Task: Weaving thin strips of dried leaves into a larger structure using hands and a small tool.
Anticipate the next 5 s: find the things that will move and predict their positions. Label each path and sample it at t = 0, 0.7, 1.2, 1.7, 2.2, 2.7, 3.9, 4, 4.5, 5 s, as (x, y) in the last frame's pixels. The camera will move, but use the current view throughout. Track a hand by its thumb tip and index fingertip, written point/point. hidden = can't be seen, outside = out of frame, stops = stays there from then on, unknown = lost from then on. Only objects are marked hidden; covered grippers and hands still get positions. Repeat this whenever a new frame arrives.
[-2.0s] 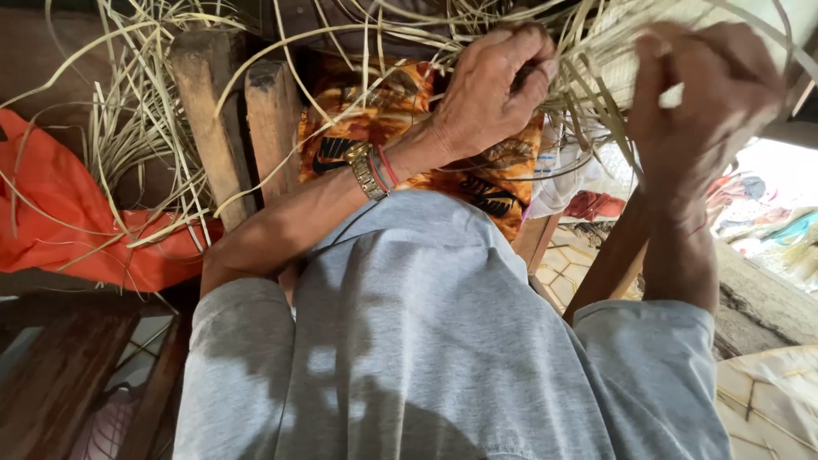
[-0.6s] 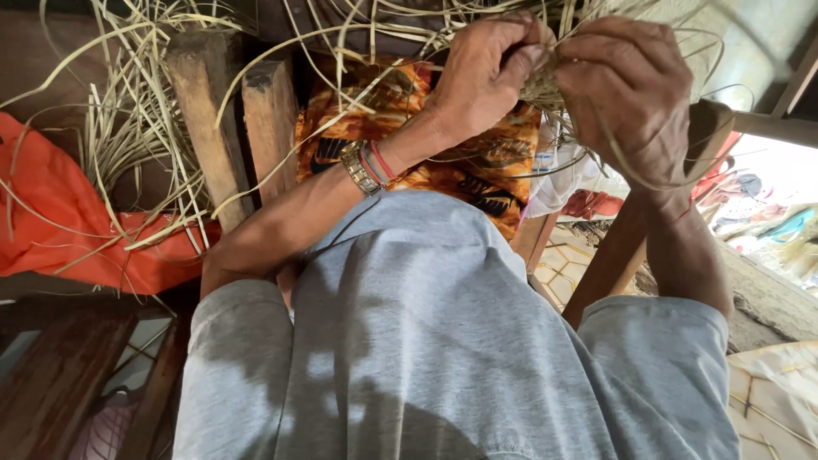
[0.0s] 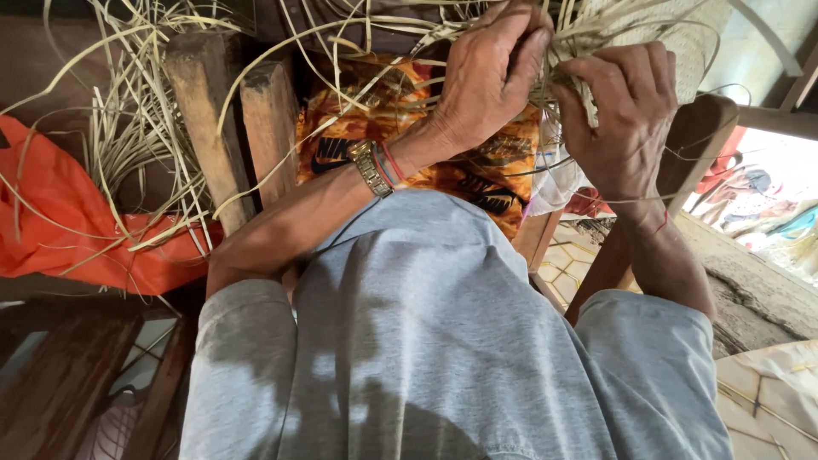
woven leaf piece with long loose strips: (591, 32) (587, 31) (592, 32) (591, 30) (598, 33) (595, 16) (581, 17) stops
left hand: (543, 33)/(542, 42) (547, 39)/(537, 58) (544, 48)/(541, 58) (552, 46)/(541, 62) (564, 53)/(556, 68) (546, 71)/(548, 72) (547, 42)/(554, 44) (548, 45)/(561, 39) (540, 48)/(532, 59) (538, 48)/(546, 50)
right hand: (550, 71)/(570, 68) (590, 57)/(591, 63) (557, 65)/(573, 81) (579, 76)/(583, 89) (585, 77)/(588, 82) (595, 57)/(590, 62) (553, 54)/(564, 57) (556, 61)/(560, 55) (580, 44)/(580, 45) (605, 39)/(585, 51)

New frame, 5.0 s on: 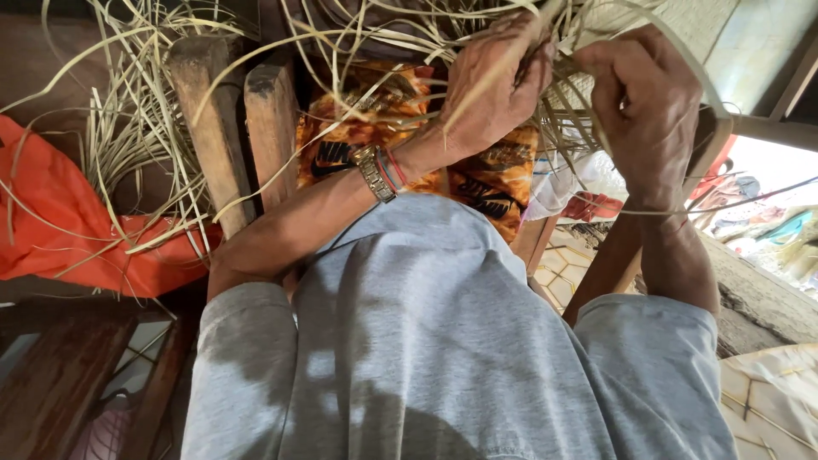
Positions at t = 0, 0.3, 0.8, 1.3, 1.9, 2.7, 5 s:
woven leaf piece with long loose strips: (585, 28) (589, 34) (579, 13) (574, 8) outside outside (580, 22)
left hand: (539, 56)/(548, 59) (540, 59)/(545, 66) (511, 51)/(509, 55) (500, 50)/(507, 42) (509, 45)/(511, 49) (530, 44)/(533, 43) (503, 55)/(496, 72)
right hand: (605, 49)/(586, 61) (571, 64)/(585, 63) (519, 66)/(541, 72) (519, 69)/(535, 77) (534, 79)/(527, 96) (552, 51)/(551, 77) (635, 212)/(622, 228)

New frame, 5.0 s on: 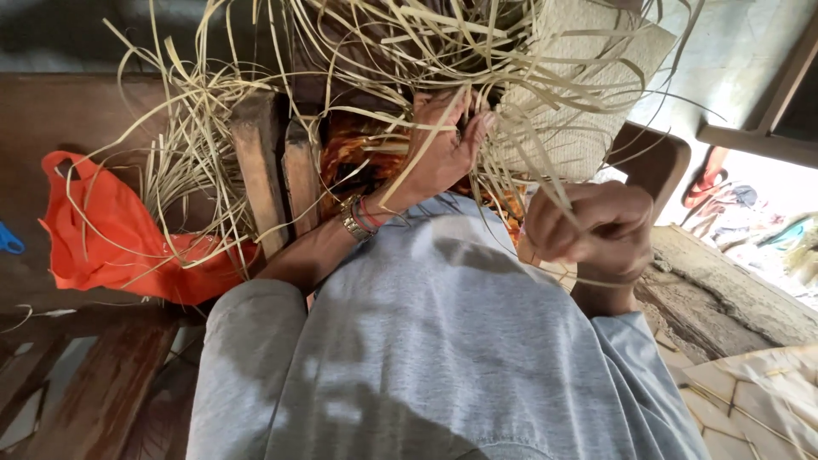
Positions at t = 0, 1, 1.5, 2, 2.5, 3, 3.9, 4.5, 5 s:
woven leaf piece with long loose strips: (537, 92) (528, 63) (534, 63) (528, 66) (537, 89) (540, 78) (531, 93) (535, 90) (539, 88)
left hand: (479, 115)/(474, 127) (480, 119)/(477, 105) (470, 131)/(460, 123) (475, 129)/(464, 118) (490, 115)/(471, 123) (469, 156)/(460, 159) (449, 135)/(453, 134) (473, 139)/(479, 139) (466, 148)/(478, 133)
right hand: (558, 246)/(552, 256) (505, 110)/(501, 105) (503, 115)/(486, 101) (494, 127)/(494, 124) (492, 209)/(495, 209) (490, 127)/(482, 119) (483, 154)/(489, 132) (486, 141)/(483, 148) (477, 150)/(484, 130)

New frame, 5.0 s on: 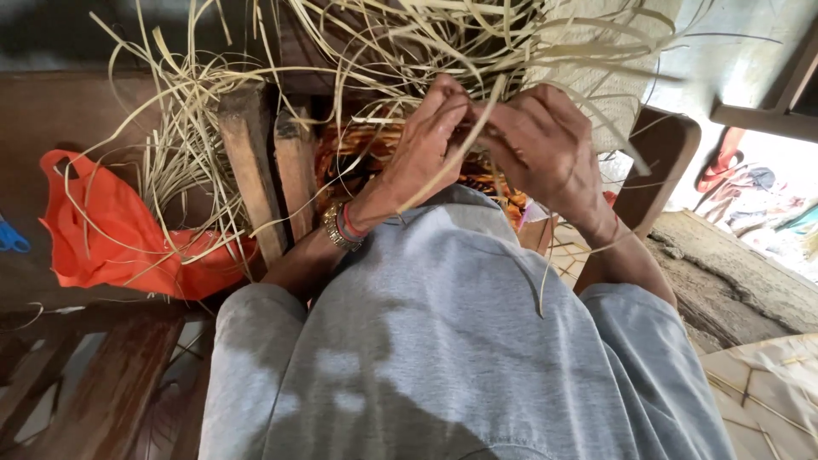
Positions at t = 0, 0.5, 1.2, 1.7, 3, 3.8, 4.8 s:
woven leaf piece with long loose strips: (539, 61) (536, 58) (543, 61) (542, 58) (533, 51) (527, 66) (528, 44)
left hand: (465, 130)/(477, 113) (478, 130)/(480, 117) (479, 119)/(482, 124) (494, 115)/(489, 111) (467, 101)/(472, 104) (481, 101)/(475, 116) (477, 114)/(479, 113)
right hand: (475, 129)/(481, 108) (482, 113)/(486, 116) (525, 97)/(522, 104) (539, 104)/(538, 100) (484, 108)/(495, 94) (487, 131)/(508, 126) (518, 101)/(507, 116)

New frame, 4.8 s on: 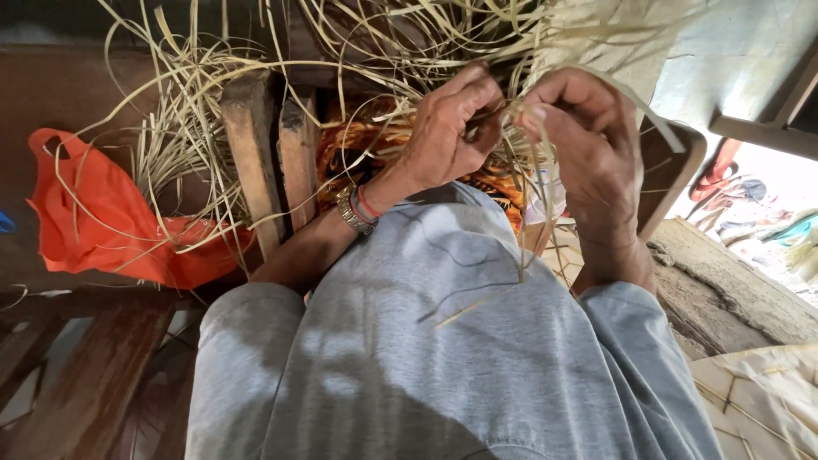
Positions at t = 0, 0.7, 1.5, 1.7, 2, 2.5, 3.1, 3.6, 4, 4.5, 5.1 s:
woven leaf piece with long loose strips: (550, 49) (542, 52) (540, 59) (539, 58) (539, 57) (544, 60) (545, 57) (540, 64) (538, 45) (539, 43) (538, 67)
left hand: (490, 116)/(493, 116) (486, 107)/(491, 106) (495, 95)/(472, 115) (488, 96)/(469, 117) (493, 96)/(470, 120) (499, 105)/(493, 121) (492, 120)/(507, 107) (498, 97)/(477, 119) (492, 100)/(504, 88) (497, 97)/(502, 92) (490, 101)/(482, 122)
right hand: (538, 107)/(525, 122) (510, 99)/(507, 92) (517, 111)/(532, 112) (530, 111)/(531, 119) (536, 107)/(533, 115) (515, 124)/(528, 128) (540, 126)/(553, 132) (562, 116)/(538, 120) (504, 86)/(513, 68) (511, 102)/(521, 99) (535, 191)/(530, 177)

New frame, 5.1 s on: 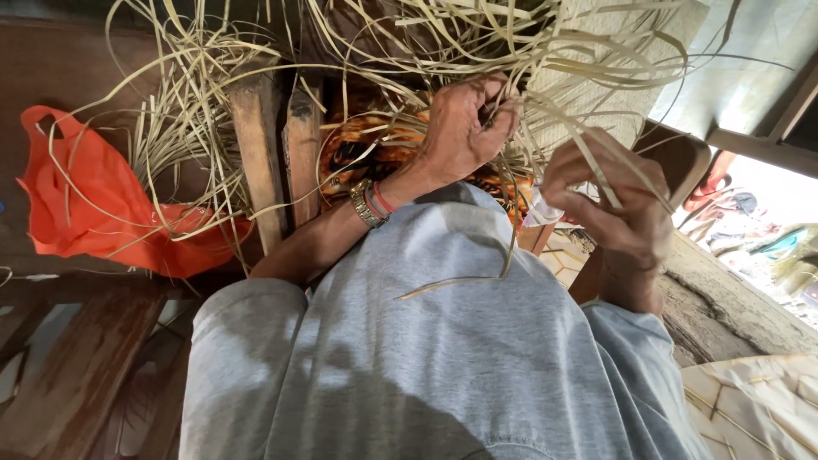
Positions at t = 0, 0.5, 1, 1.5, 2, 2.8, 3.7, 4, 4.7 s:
woven leaf piece with long loose strips: (556, 70) (557, 75) (571, 92) (573, 100) (574, 98) (574, 83) (564, 63) (569, 73) (575, 50)
small knife: hidden hidden hidden hidden hidden (607, 126) (526, 107) (536, 132) (567, 108)
left hand: (506, 103)/(496, 123) (514, 101)/(510, 118) (526, 83)/(521, 102) (531, 78)/(499, 104) (536, 84)/(512, 109) (537, 98)/(516, 109) (522, 114)/(530, 112) (528, 99)/(529, 111) (513, 83)/(511, 62)
right hand: (551, 195)/(546, 180) (617, 175)/(599, 179) (609, 171)/(600, 175) (529, 207)/(530, 208) (538, 222)/(538, 225) (595, 138)/(611, 141) (551, 124)/(561, 125) (548, 152)/(567, 157) (571, 133)/(591, 152)

